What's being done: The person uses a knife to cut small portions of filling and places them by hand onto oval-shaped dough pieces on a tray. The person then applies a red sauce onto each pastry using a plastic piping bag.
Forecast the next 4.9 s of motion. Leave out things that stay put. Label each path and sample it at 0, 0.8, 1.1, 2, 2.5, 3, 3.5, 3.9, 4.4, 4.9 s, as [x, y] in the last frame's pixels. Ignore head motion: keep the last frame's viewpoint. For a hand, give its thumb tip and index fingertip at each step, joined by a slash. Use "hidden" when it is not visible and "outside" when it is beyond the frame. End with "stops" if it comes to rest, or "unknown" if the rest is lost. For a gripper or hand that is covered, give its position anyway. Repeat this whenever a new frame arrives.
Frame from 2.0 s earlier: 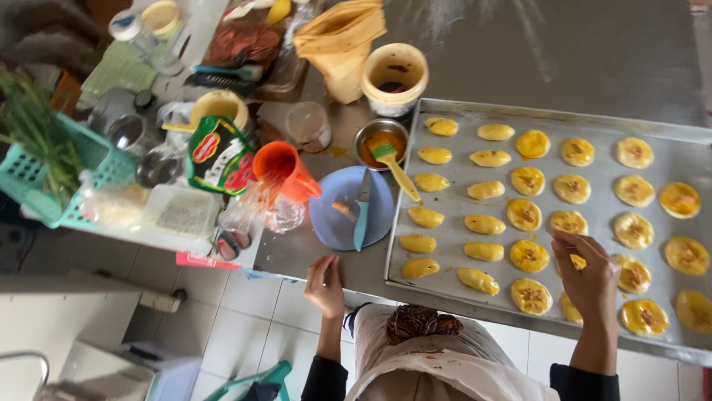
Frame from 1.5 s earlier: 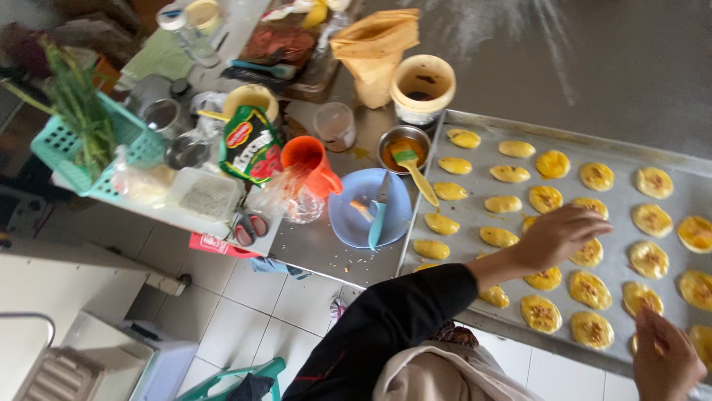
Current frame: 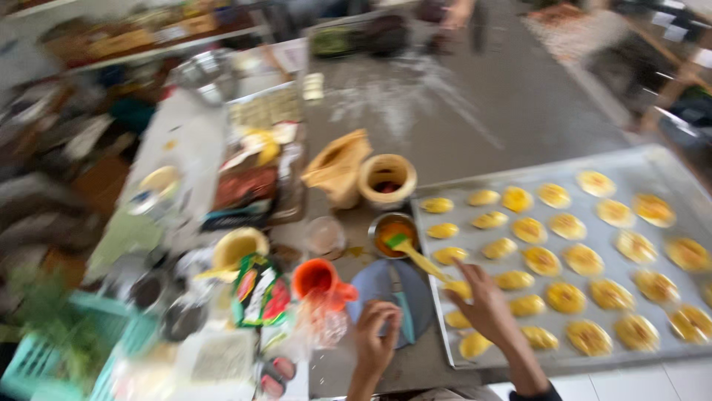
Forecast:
plastic piping bag of red sauce: [319, 306] [298, 294] [301, 241] [381, 231] outside [500, 199] [297, 304] [304, 295] stops
knife with light blue handle: [400, 301] [400, 301] [400, 301] [400, 301] [400, 301] [400, 301] [400, 301] [401, 282] [415, 336] [389, 374]
short piece of sausage: [383, 293] [383, 293] [383, 293] [383, 293] [383, 293] [383, 293] [383, 293] [383, 292] [374, 310] [364, 349]
left hand: [398, 314]/[395, 313] [276, 338]/[246, 321] [319, 261]/[308, 231] [404, 240]/[403, 211] [366, 323]/[366, 312] [307, 355]/[310, 348] [355, 334]/[356, 314] [374, 302]/[379, 285] [370, 320]/[368, 308] [359, 362]/[357, 351]
right hand: [446, 292]/[455, 257] [306, 287]/[299, 280] [298, 239]/[288, 216] [368, 216]/[358, 218] outside/[698, 210] [475, 196]/[450, 217] [322, 302]/[313, 281] [405, 302]/[408, 286] [415, 355]/[420, 334] [400, 398]/[384, 360]

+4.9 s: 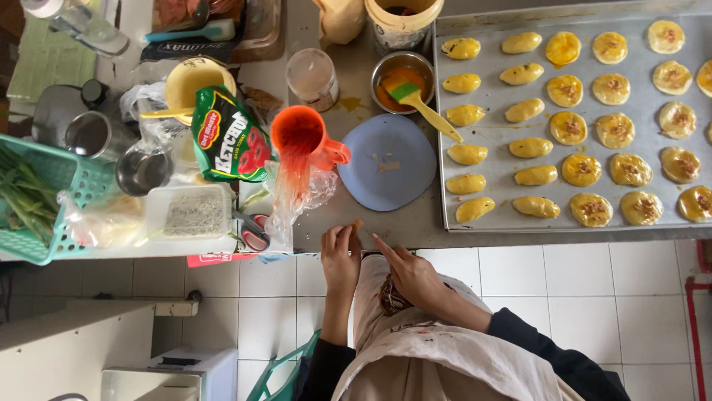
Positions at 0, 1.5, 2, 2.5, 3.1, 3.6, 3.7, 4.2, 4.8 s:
knife with light blue handle: [382, 246] [377, 236] [370, 234] [370, 234] [384, 234] [376, 232] stops
short piece of sausage: [357, 224] [386, 182] stops
left hand: [353, 235]/[351, 225] [350, 225]/[344, 220] [350, 224]/[345, 225] [349, 228]/[348, 211] [360, 228]/[355, 216] [359, 229]/[351, 218] stops

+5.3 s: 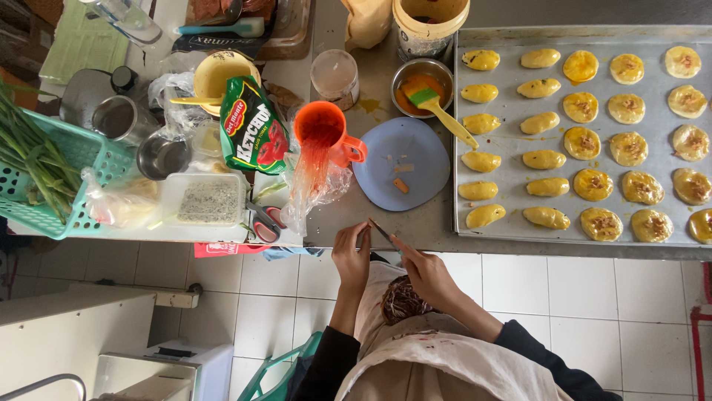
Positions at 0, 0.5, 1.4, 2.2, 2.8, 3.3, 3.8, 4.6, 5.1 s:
knife with light blue handle: [389, 236] [389, 237] [388, 237] [398, 230] [393, 231] [403, 230] stops
small bits of sausage filling: [369, 223] [372, 224] [372, 224] [378, 214] [375, 214] [381, 215] stops
left hand: [367, 229]/[365, 224] [370, 228]/[366, 224] [368, 227]/[363, 221] [375, 221]/[371, 209] [373, 219]/[369, 212] [383, 219]/[375, 210] stops

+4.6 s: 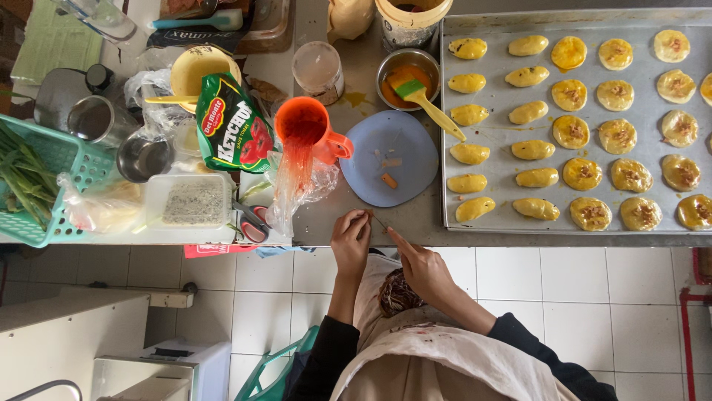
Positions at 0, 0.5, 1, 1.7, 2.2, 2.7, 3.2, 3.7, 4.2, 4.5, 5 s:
knife with light blue handle: [387, 228] [389, 230] [377, 143] stops
small bits of sausage filling: [369, 214] [368, 214] [359, 215] [362, 212] [374, 207] [558, 57] [568, 50] [588, 41] [578, 57] stops
left hand: [368, 221]/[366, 214] [367, 220]/[365, 214] [344, 222]/[344, 208] [332, 218]/[333, 207] [333, 215]/[336, 205] [356, 218]/[356, 207] [476, 208]/[475, 201] [468, 200]/[472, 199] [463, 198]/[463, 199] [509, 184]/[504, 181] [568, 44]/[560, 43]
right hand: [405, 256]/[393, 226] [406, 255]/[396, 227] [378, 227]/[369, 207] [369, 233]/[361, 210] [369, 225]/[369, 216] [557, 62]/[559, 57] [568, 50]/[569, 50] [592, 38]/[595, 37] outside outside outside

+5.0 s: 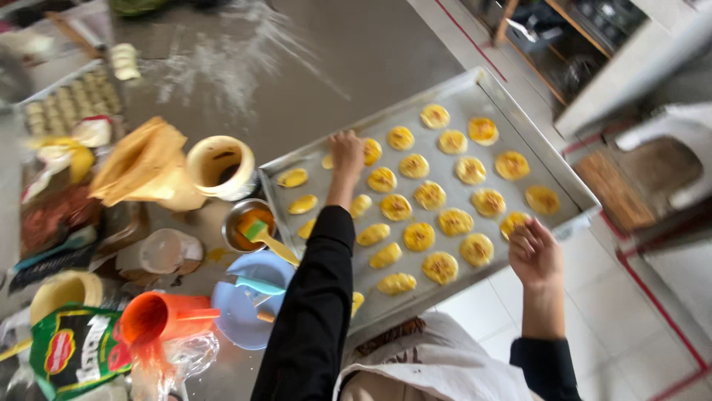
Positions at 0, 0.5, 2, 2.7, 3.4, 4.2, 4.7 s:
plastic piping bag of red sauce: [150, 354] [150, 354] [422, 99] [396, 88] [395, 98] [396, 122] [400, 142]
left hand: [361, 138]/[357, 138] [203, 310]/[178, 311] outside [191, 375]/[173, 390] [193, 375]/[172, 395] [196, 378]/[179, 394] [196, 373]/[178, 390]
right hand: [536, 219]/[531, 224] [300, 269]/[283, 249] [409, 80]/[391, 106] [389, 86]/[387, 104] [392, 100]/[390, 113] [408, 123]/[402, 129] [416, 126]/[409, 135]

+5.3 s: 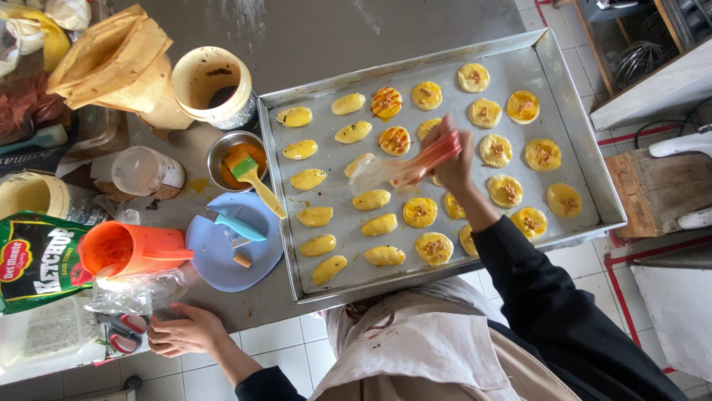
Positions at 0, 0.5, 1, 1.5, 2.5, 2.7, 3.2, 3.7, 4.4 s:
plastic piping bag of red sauce: [423, 159] [437, 161] [444, 189] [470, 179] [489, 213] [537, 194] [518, 206] [533, 186] [501, 191]
right hand: [450, 123]/[434, 147] [472, 128]/[452, 151] [482, 151]/[463, 171] [507, 153]/[486, 168] [527, 177]/[513, 196] [584, 170]/[555, 176] [563, 175]/[542, 197] [576, 168]/[551, 170] [550, 161]/[526, 180]

